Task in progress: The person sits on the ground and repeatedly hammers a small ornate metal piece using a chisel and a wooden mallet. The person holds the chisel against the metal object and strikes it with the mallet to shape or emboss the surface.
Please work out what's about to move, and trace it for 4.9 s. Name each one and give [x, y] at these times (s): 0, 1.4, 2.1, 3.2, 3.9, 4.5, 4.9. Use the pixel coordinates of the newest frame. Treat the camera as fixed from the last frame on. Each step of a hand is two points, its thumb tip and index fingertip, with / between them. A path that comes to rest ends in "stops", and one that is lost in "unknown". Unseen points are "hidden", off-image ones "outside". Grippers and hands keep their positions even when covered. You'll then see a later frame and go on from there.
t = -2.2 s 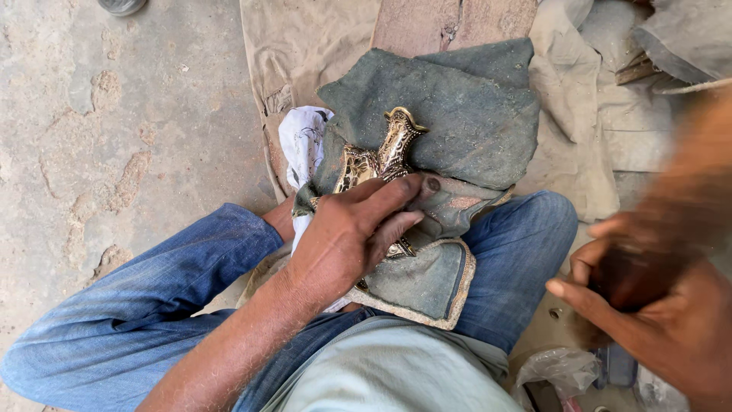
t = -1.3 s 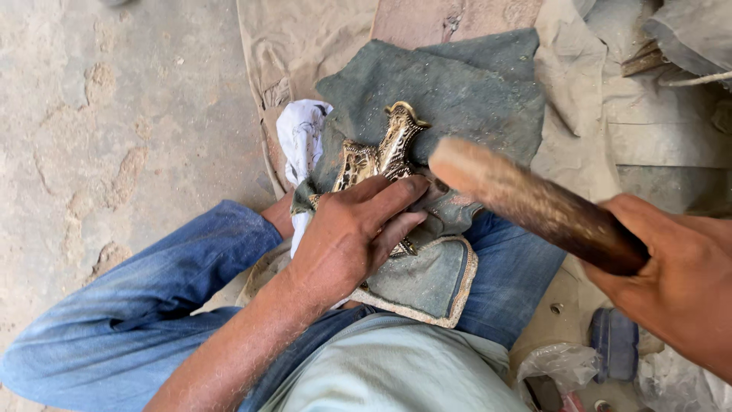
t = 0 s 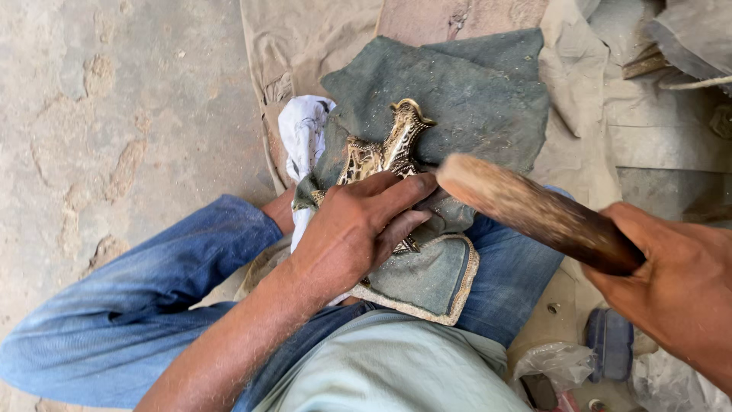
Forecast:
wooden mallet stick: [538, 213] [642, 346] [604, 223] [696, 308] [656, 207] [513, 64] [472, 98]
small steel chisel: [423, 195] [264, 192] [439, 192] [376, 180] [379, 170] [378, 162] [382, 158]
left hand: [425, 220]/[436, 182] [271, 212]/[265, 189] [431, 225]/[444, 182] [401, 212]/[388, 184] [390, 204]/[378, 158] [390, 189]/[369, 150] [392, 188]/[374, 147]
right hand: [578, 254]/[592, 244] [531, 301]/[552, 298] [600, 281]/[617, 240] [608, 285]/[674, 265] [550, 270]/[585, 245] [572, 137]/[572, 67] [562, 163]/[518, 84]

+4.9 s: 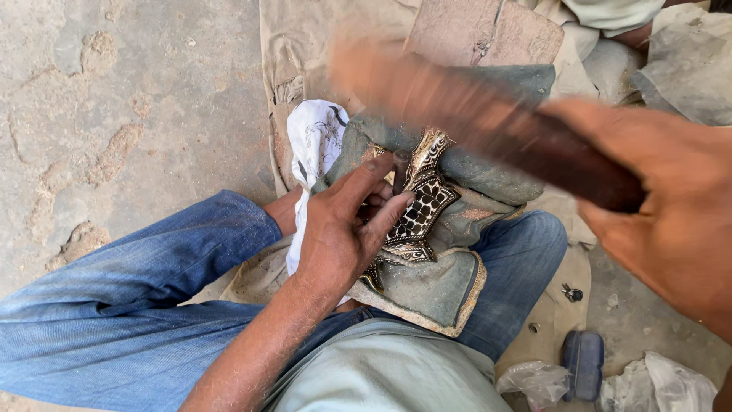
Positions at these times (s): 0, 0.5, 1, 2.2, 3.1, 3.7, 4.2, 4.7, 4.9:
wooden mallet stick: [492, 126] [486, 155] [499, 125] [559, 173] [571, 180] [628, 150] [618, 174] [656, 240] [658, 234]
small steel chisel: [400, 173] [407, 176] [410, 176] [415, 194] [423, 194] [427, 196] [429, 198] [429, 192] [431, 190]
left hand: [407, 203]/[394, 162] [409, 204]/[400, 165] [413, 203]/[405, 156] [413, 224]/[417, 188] [413, 223]/[421, 184] [415, 225]/[425, 186] [415, 225]/[428, 184] [415, 220]/[429, 178] [414, 217]/[429, 174]
right hand: [570, 192]/[537, 118] [563, 190]/[549, 121] [559, 192]/[566, 111] [584, 245]/[596, 166] [588, 259]/[589, 199] [571, 250]/[589, 192] [556, 243]/[568, 200] [594, 232]/[627, 219] [591, 235]/[620, 221]

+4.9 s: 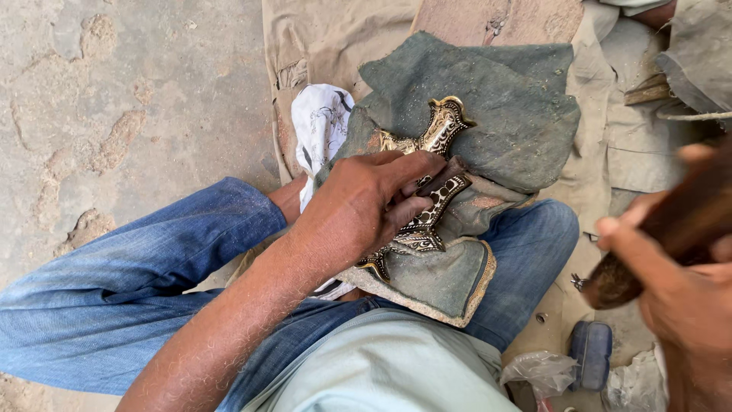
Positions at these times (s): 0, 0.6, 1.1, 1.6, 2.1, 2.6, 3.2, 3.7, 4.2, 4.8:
wooden mallet stick: [675, 227] [668, 264] [672, 149] [659, 224] [546, 187] [647, 188] [673, 189] [670, 141] [646, 219] [604, 215]
small steel chisel: [441, 176] [435, 175] [438, 175] [435, 177] [434, 179] [410, 171] [438, 176] [438, 170] [423, 184] [458, 201]
left hand: [423, 204]/[441, 159] [425, 202]/[436, 158] [425, 205]/[440, 158] [428, 202]/[441, 159] [424, 207]/[440, 164] [401, 208]/[400, 165] [425, 201]/[439, 163] [431, 200]/[446, 157] [427, 220]/[426, 177] [435, 225]/[458, 188]
right hand: [604, 227]/[636, 212] [626, 267]/[679, 207] [595, 220]/[628, 176] [608, 223]/[664, 185] [590, 228]/[595, 188] [572, 236]/[597, 198] [600, 219]/[633, 183] [579, 210]/[589, 166] [571, 259]/[600, 230] [598, 255]/[621, 230]

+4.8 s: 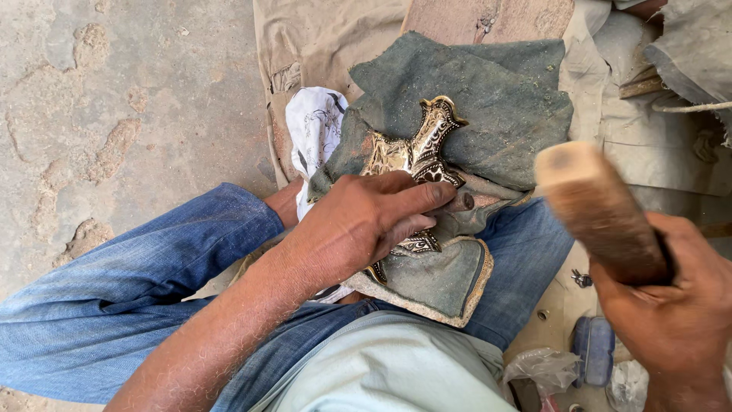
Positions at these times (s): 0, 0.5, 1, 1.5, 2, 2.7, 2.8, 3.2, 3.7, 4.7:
wooden mallet stick: [600, 214] [625, 168] [580, 206] [662, 259] [675, 200] [640, 205] [546, 228] [682, 218] [556, 222] [552, 202]
small steel chisel: [452, 203] [456, 205] [456, 202] [459, 202] [455, 202] [449, 203] [445, 207] [425, 193] [447, 206] [445, 200]
left hand: [429, 227]/[452, 190] [435, 228]/[459, 192] [434, 225]/[456, 187] [437, 226]/[460, 190] [434, 223]/[460, 184] [435, 222]/[460, 183] [435, 227]/[459, 187] [426, 222]/[426, 191] [426, 230]/[443, 194] [432, 223]/[453, 185]
right hand: [595, 254]/[618, 228] [553, 242]/[562, 196] [583, 258]/[601, 217] [590, 252]/[618, 226] [584, 253]/[619, 219] [578, 256]/[604, 220] [581, 267]/[601, 233] [597, 261]/[620, 238] [592, 264]/[619, 228] [583, 254]/[599, 217]

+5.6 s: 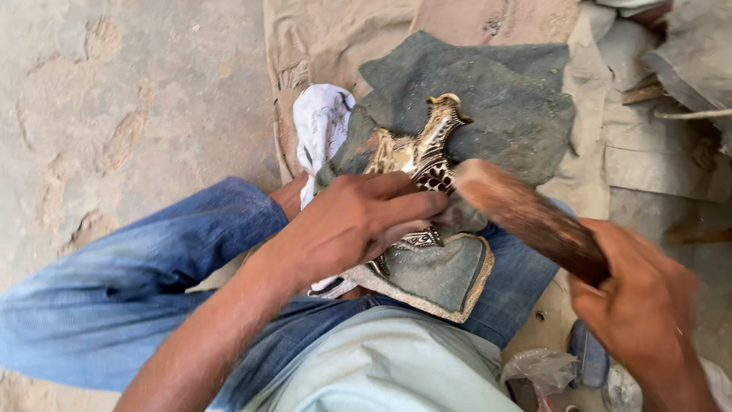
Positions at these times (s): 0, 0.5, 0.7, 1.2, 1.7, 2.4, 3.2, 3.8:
wooden mallet stick: [532, 220] [655, 214] [658, 226] [606, 164] [598, 159] [667, 217] [637, 152] [634, 177]
small steel chisel: [440, 215] [436, 171] [433, 171] [441, 173] [447, 185] [427, 168] [435, 179] [426, 204]
left hand: [431, 230]/[447, 202] [426, 205]/[431, 164] [425, 201]/[434, 163] [427, 200]/[441, 160] [432, 208]/[445, 173] [420, 199]/[424, 159] [423, 206]/[438, 163] [419, 225]/[426, 193]
right hand: [578, 263]/[580, 226] [568, 253]/[593, 229] [585, 238]/[616, 213] [585, 227]/[606, 209] [584, 208]/[611, 168] [602, 235]/[632, 209] [587, 220]/[609, 186] [586, 245]/[615, 225]

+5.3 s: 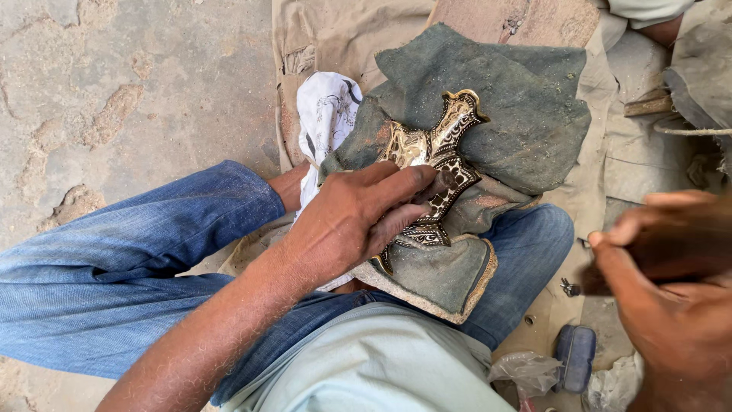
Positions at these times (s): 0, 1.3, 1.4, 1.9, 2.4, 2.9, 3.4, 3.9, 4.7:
wooden mallet stick: [675, 246] [526, 291] [525, 286] [513, 286] [506, 284] [515, 290] [582, 271] [642, 157] [574, 144]
small steel chisel: [432, 189] [437, 384] [426, 352] [380, 262] [402, 303] [425, 231] [514, 157] [502, 144] [497, 131]
ornate gold and black metal piece: [423, 183] [423, 183] [423, 183] [430, 186] [440, 201] [446, 204] stops
left hand: [426, 216]/[431, 177] [410, 399]/[427, 382] [424, 383]/[430, 354] [346, 280]/[363, 243] [385, 321]/[396, 291] [428, 276]/[422, 249] [499, 181]/[517, 142] [497, 175]/[490, 141] [490, 163]/[500, 116]
right hand: [593, 239]/[623, 209] [499, 289]/[515, 269] [495, 284]/[509, 269] [488, 279]/[499, 266] [482, 280]/[491, 267] [495, 292]/[500, 272] [526, 308]/[541, 286] [640, 233]/[651, 194] [645, 195]/[637, 148]

